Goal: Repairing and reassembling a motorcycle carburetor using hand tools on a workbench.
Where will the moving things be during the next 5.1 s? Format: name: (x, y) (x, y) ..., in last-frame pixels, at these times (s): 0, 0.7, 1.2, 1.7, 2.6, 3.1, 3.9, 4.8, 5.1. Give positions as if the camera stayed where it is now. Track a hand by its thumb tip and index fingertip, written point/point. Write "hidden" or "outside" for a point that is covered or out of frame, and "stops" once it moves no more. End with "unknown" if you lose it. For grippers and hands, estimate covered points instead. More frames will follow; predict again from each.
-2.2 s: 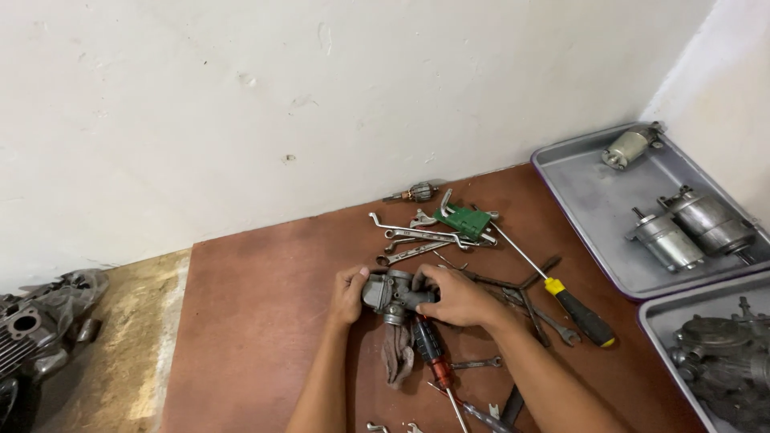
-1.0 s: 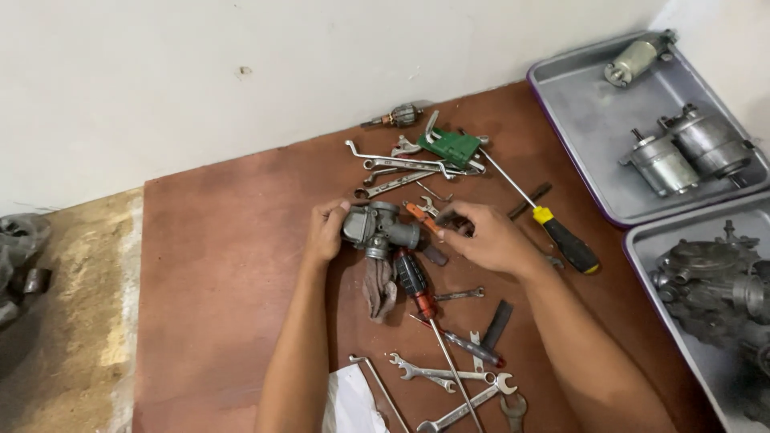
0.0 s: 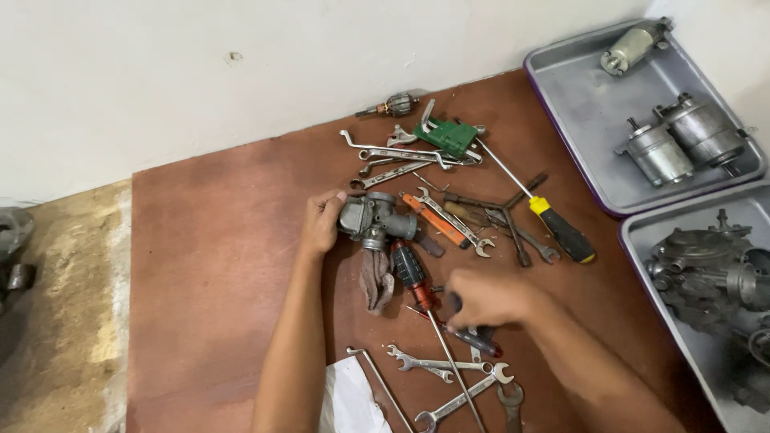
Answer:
small clear screwdriver with red cap: (464, 336) (462, 295) (409, 210) (379, 144) (382, 166) (373, 170) (388, 183) (383, 173) (368, 168)
left hand: (345, 196)/(358, 205) (345, 198)/(351, 214) (343, 198)/(351, 214) (345, 197)/(349, 217) (343, 198)/(346, 217) (345, 197)/(350, 216) (343, 198)/(346, 218) (340, 192)/(339, 225) (338, 199)/(334, 224)
right hand: (454, 336)/(470, 319) (475, 299)/(485, 291) (422, 220)/(414, 202) (376, 161)/(375, 117) (385, 179)/(380, 155) (373, 184)/(371, 162) (389, 201)/(377, 191) (378, 192)/(372, 172) (352, 173)/(354, 171)

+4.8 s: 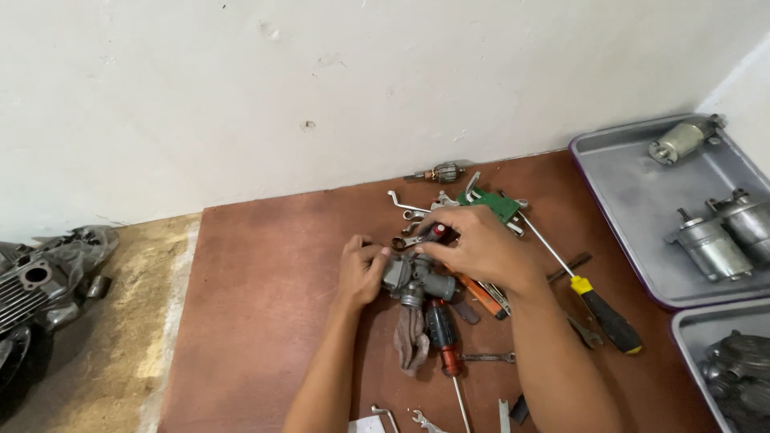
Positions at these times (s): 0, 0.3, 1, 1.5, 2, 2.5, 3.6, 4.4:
small clear screwdriver with red cap: (433, 236) (420, 229) (403, 241) (399, 239) (393, 244) (394, 243) (399, 236) (401, 234)
right hand: (425, 251)/(421, 231) (402, 231)/(404, 228) (401, 209)/(381, 220) (399, 207)/(378, 223) (390, 208)/(374, 228) (387, 209)/(379, 210) (388, 210)/(396, 203) (391, 211)/(396, 208)

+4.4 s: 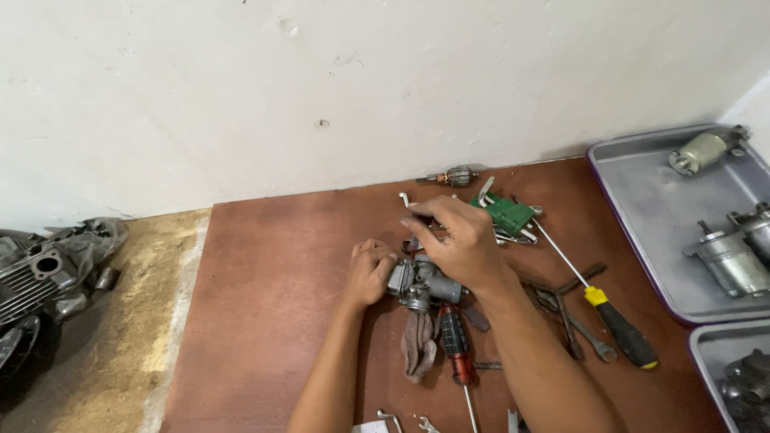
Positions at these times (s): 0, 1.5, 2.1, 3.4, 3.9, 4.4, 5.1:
left hand: (394, 258)/(389, 276) (397, 255)/(389, 276) (410, 264)/(395, 272) (406, 263)/(394, 275) stops
right hand: (407, 215)/(412, 212) (409, 229)/(405, 218) (406, 232)/(406, 218) (402, 237)/(404, 223) (410, 236)/(409, 228) (404, 242)/(408, 222) (407, 243)/(406, 224)

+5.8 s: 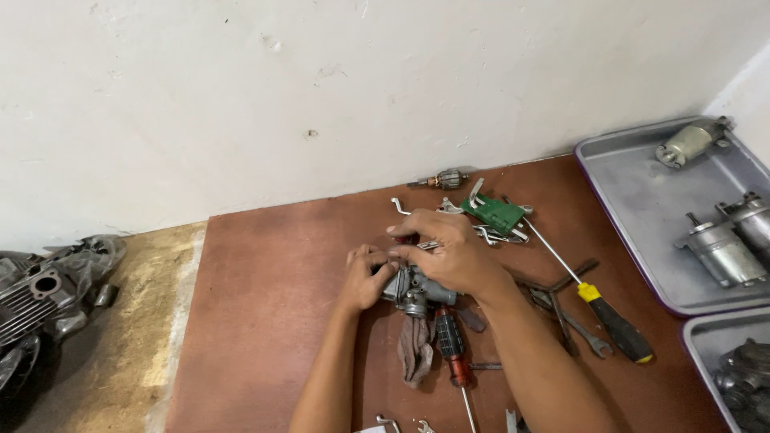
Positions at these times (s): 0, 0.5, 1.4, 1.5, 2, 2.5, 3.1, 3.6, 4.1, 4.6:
right hand: (391, 250)/(394, 235) (395, 245)/(399, 219) (397, 248)/(392, 213) (400, 246)/(397, 211) (398, 245)/(398, 213) (404, 248)/(397, 217) (404, 243)/(403, 213) (402, 244)/(401, 214) (398, 250)/(399, 220) (396, 250)/(411, 235)

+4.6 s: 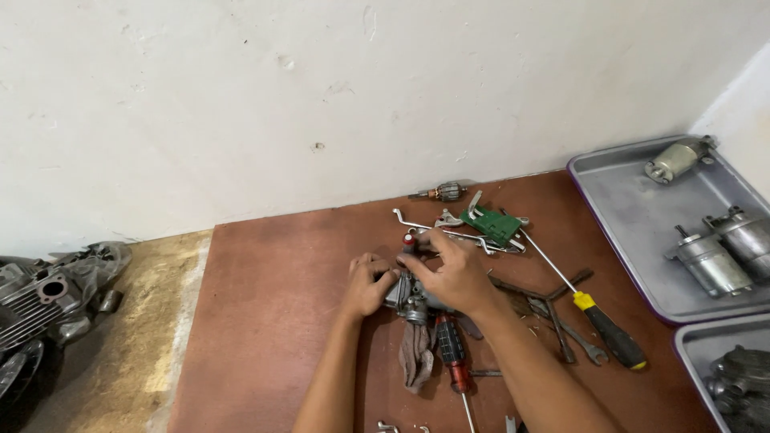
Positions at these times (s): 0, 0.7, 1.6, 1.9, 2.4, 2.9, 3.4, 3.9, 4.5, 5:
right hand: (399, 258)/(413, 243) (401, 265)/(403, 239) (406, 256)/(409, 263) (395, 264)/(401, 240) (395, 257)/(398, 233) (391, 261)/(398, 239) (402, 252)/(403, 244) (400, 255)/(406, 242) (401, 261)/(406, 245) (401, 260)/(408, 249)

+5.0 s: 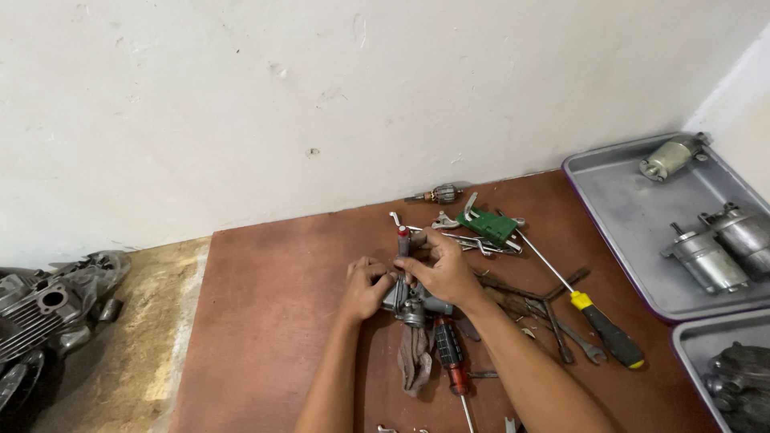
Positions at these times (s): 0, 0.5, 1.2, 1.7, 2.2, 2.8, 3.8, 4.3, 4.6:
small clear screwdriver with red cap: (404, 251) (401, 250) (407, 248) (409, 245) (405, 247) (408, 247) (418, 249) (423, 239) (418, 240)
right hand: (398, 261)/(405, 250) (396, 264)/(397, 245) (399, 257)/(400, 256) (400, 256)/(403, 251) (401, 259)/(401, 250) (400, 261)/(401, 262) (407, 264)/(400, 264) (415, 259)/(408, 257) (410, 254)/(406, 247)

